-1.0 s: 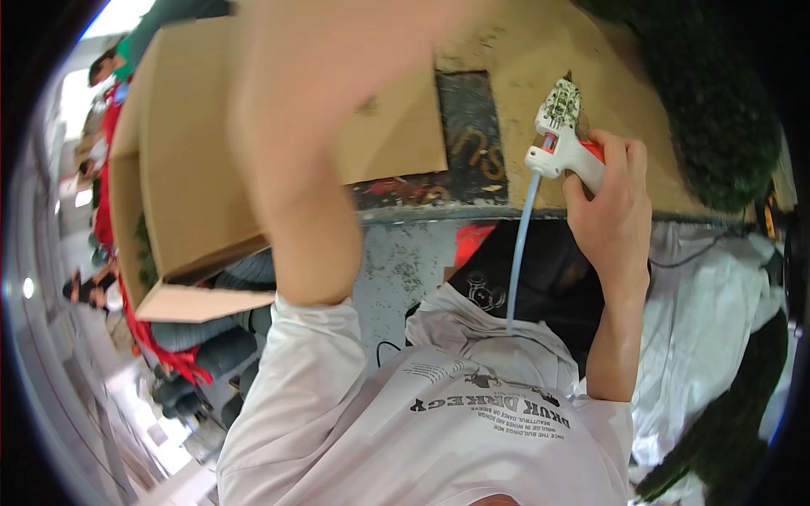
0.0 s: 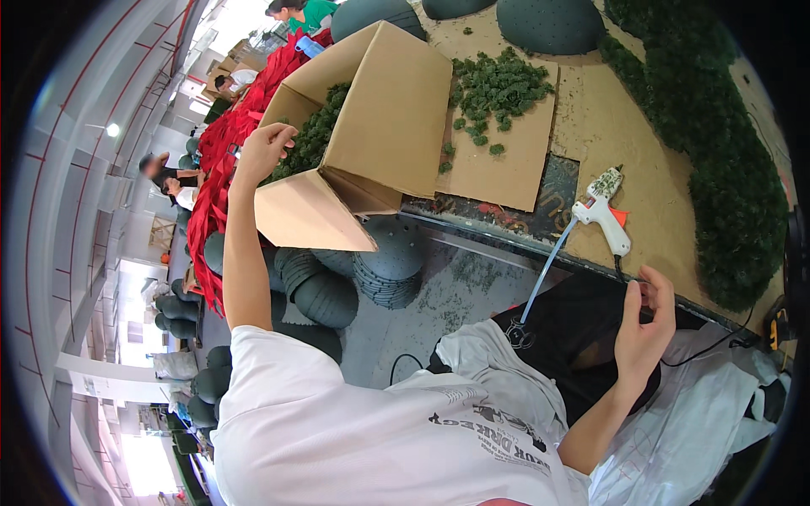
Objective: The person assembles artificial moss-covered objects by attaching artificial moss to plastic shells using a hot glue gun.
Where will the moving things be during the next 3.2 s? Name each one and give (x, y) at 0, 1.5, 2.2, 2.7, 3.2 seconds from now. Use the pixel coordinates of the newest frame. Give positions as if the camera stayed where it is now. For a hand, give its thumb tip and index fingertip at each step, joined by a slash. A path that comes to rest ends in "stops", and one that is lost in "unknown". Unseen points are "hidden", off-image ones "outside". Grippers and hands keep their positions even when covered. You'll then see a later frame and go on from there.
small artificial moss tuft: hidden (589, 310) (639, 329) (660, 325) (677, 321)
left hand: (292, 129)/(294, 138) (552, 320)/(515, 302) (613, 313)/(614, 292) (657, 320)/(645, 301) (709, 229)/(710, 239)
right hand: (635, 283)/(643, 270) (602, 309)/(599, 308) (654, 337)/(648, 320) (647, 327)/(654, 307) (683, 328)/(685, 313)

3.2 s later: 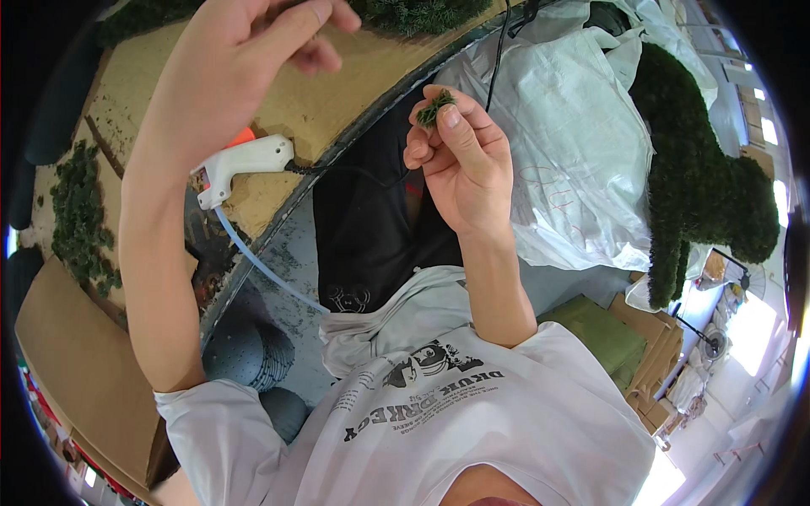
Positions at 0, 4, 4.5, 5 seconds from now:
large moss-covered figure: (418, 13) outside outside (421, 11)
right hand: (451, 108)/(430, 92) (408, 13)/outside (409, 17)/(477, 1) (418, 13)/outside

